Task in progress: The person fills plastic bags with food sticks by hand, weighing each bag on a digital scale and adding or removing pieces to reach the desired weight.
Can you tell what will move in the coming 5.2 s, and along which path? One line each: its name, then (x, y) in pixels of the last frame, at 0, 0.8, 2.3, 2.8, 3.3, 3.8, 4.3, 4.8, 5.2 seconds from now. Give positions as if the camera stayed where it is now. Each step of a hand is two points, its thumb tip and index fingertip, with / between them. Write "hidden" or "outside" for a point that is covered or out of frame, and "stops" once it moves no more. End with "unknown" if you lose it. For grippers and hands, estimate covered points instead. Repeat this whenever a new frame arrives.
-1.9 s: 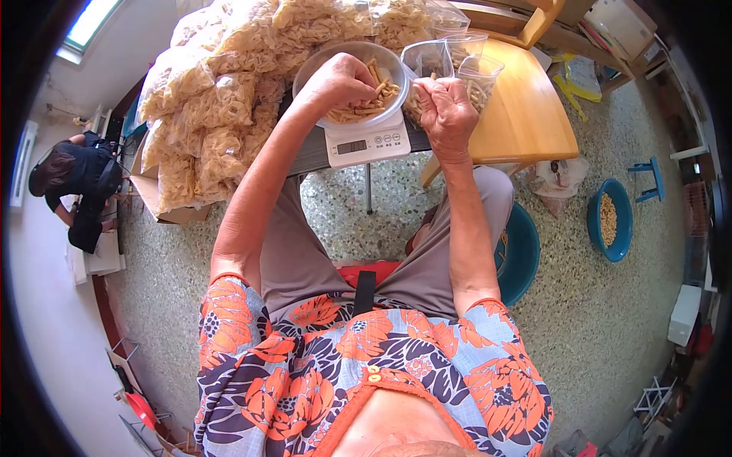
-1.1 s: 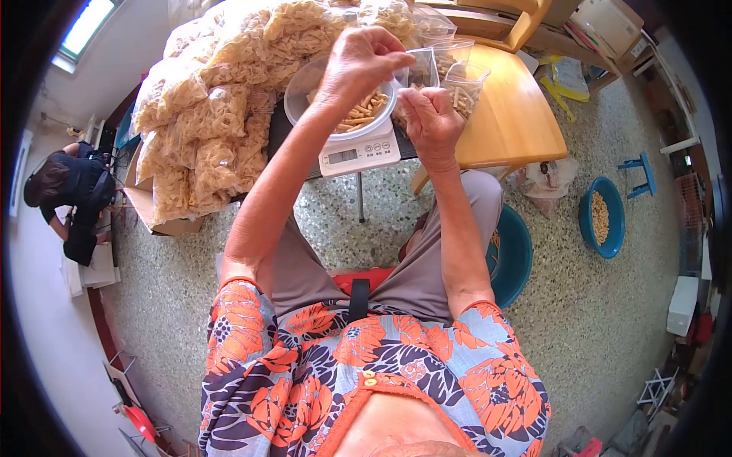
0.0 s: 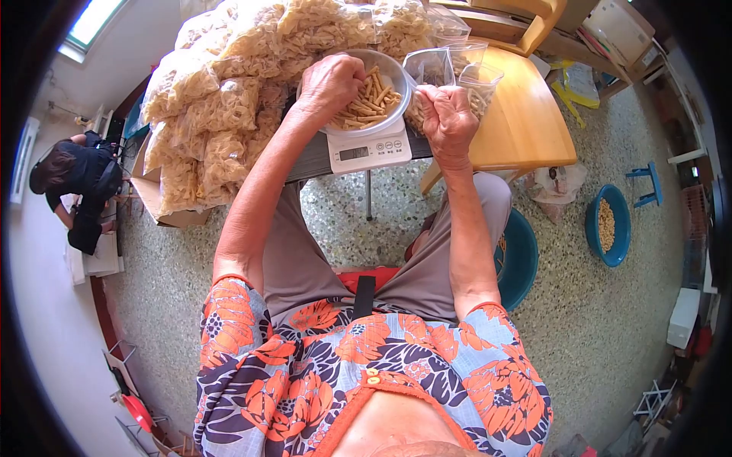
tan food stick: hidden hidden (373, 60) (412, 53) hidden hidden hidden hidden hidden
left hand: (357, 82)/(359, 77) (422, 57)/(417, 56) (367, 66)/(365, 65) (414, 61)/(411, 64) (377, 86)/(372, 82) (384, 95)/(376, 90) (377, 90)/(368, 86) (415, 61)/(406, 69) (388, 72)/(383, 71)

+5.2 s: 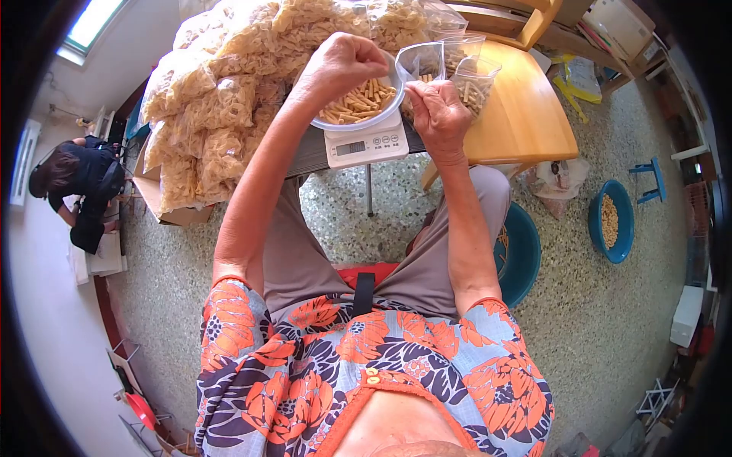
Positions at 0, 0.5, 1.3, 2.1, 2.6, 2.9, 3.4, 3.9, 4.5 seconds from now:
left hand: (383, 66)/(379, 66) (353, 104)/(357, 98) (369, 63)/(371, 66) (394, 66)/(389, 62) (366, 102)/(369, 97) (365, 103)/(371, 99) (375, 92)/(374, 92) (406, 54)/(404, 56) (358, 81)/(358, 76)

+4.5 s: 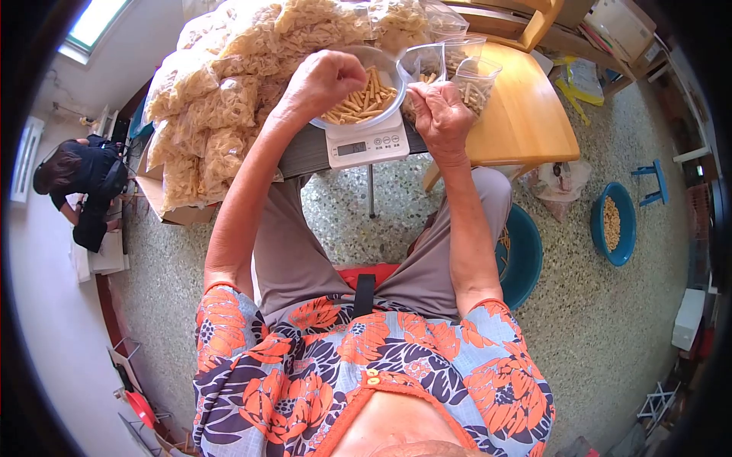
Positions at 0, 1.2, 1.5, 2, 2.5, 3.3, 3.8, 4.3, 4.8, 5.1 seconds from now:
tan food stick: hidden (375, 80) (406, 56) hidden hidden hidden hidden hidden hidden hidden
left hand: (359, 82)/(359, 77) (369, 83)/(370, 79) (408, 59)/(403, 56) (368, 70)/(365, 67) (364, 77)/(365, 72) (371, 79)/(377, 76) (391, 60)/(393, 56) (384, 55)/(381, 50) (369, 86)/(375, 83) (366, 85)/(375, 84)

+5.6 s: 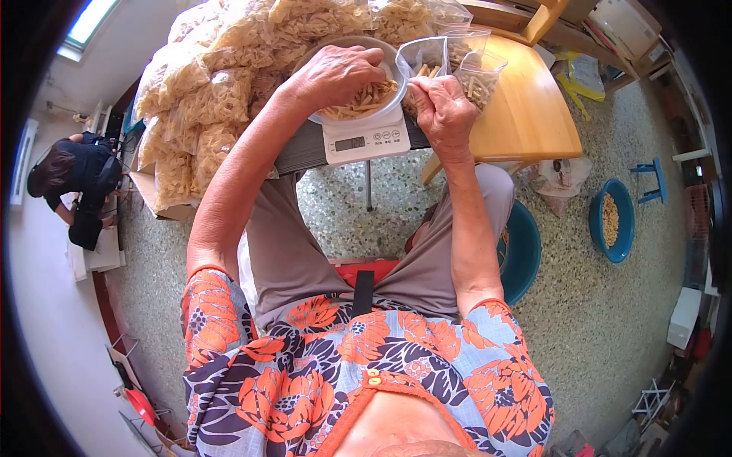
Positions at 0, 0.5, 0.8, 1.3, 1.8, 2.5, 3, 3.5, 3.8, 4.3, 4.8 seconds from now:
tan food stick: hidden hidden (375, 64) (423, 44) hidden hidden hidden hidden hidden hidden hidden
left hand: (364, 79)/(377, 78) (360, 80)/(369, 78) (370, 70)/(376, 59) (425, 55)/(419, 45) (357, 63)/(356, 58) (354, 92)/(361, 87) (351, 80)/(351, 75) (387, 60)/(383, 62) (408, 51)/(400, 47) (366, 100)/(361, 93) (369, 102)/(363, 94)

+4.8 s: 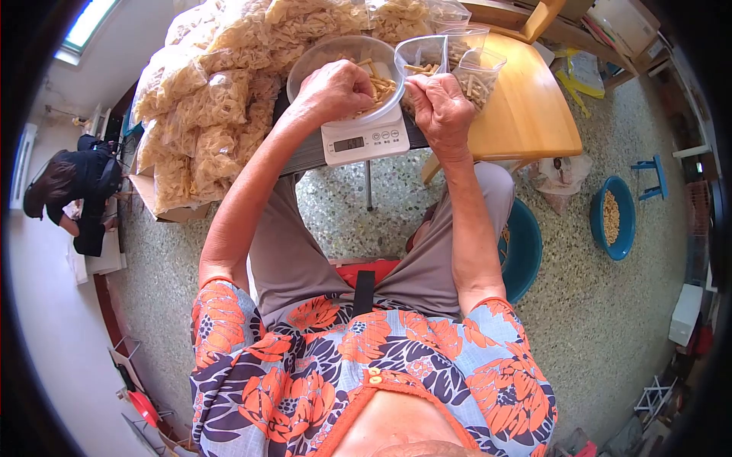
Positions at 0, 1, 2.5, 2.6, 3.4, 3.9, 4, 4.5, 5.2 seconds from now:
left hand: (367, 102)/(361, 94) (411, 43)/(409, 43) (334, 108)/(346, 108) (335, 111)/(342, 109) (367, 37)/(375, 36) (380, 55)/(380, 49) (363, 77)/(362, 70) (355, 100)/(354, 93) (352, 47)/(362, 45)

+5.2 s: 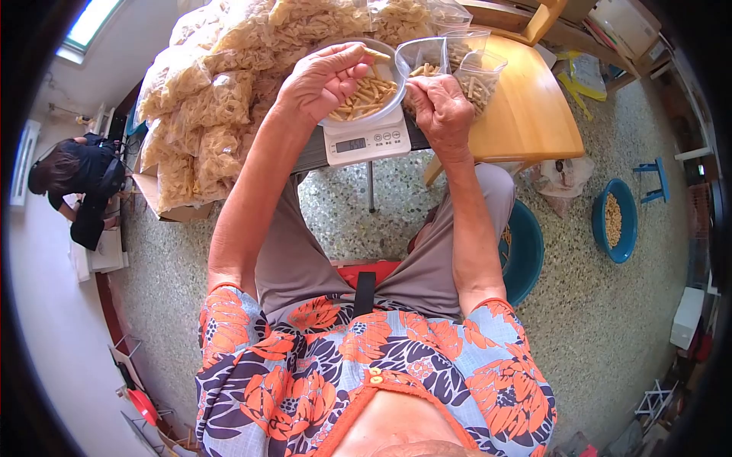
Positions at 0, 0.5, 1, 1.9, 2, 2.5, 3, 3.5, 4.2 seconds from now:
tan food stick: hidden hidden hidden (384, 71) (382, 65) (419, 55) hidden hidden hidden
left hand: (355, 49)/(364, 47) (422, 60)/(425, 46) (346, 58)/(345, 53) (375, 66)/(375, 66) (367, 55)/(372, 55) (410, 55)/(410, 45) (357, 99)/(358, 91) (364, 105)/(366, 103) (390, 57)/(391, 66)
right hand: (407, 85)/(413, 80) (410, 85)/(417, 80) (410, 86)/(416, 81) (414, 89)/(418, 84) (414, 89)/(417, 85) (408, 92)/(415, 87) (405, 92)/(411, 85) (421, 70)/(426, 65) (403, 92)/(409, 84)

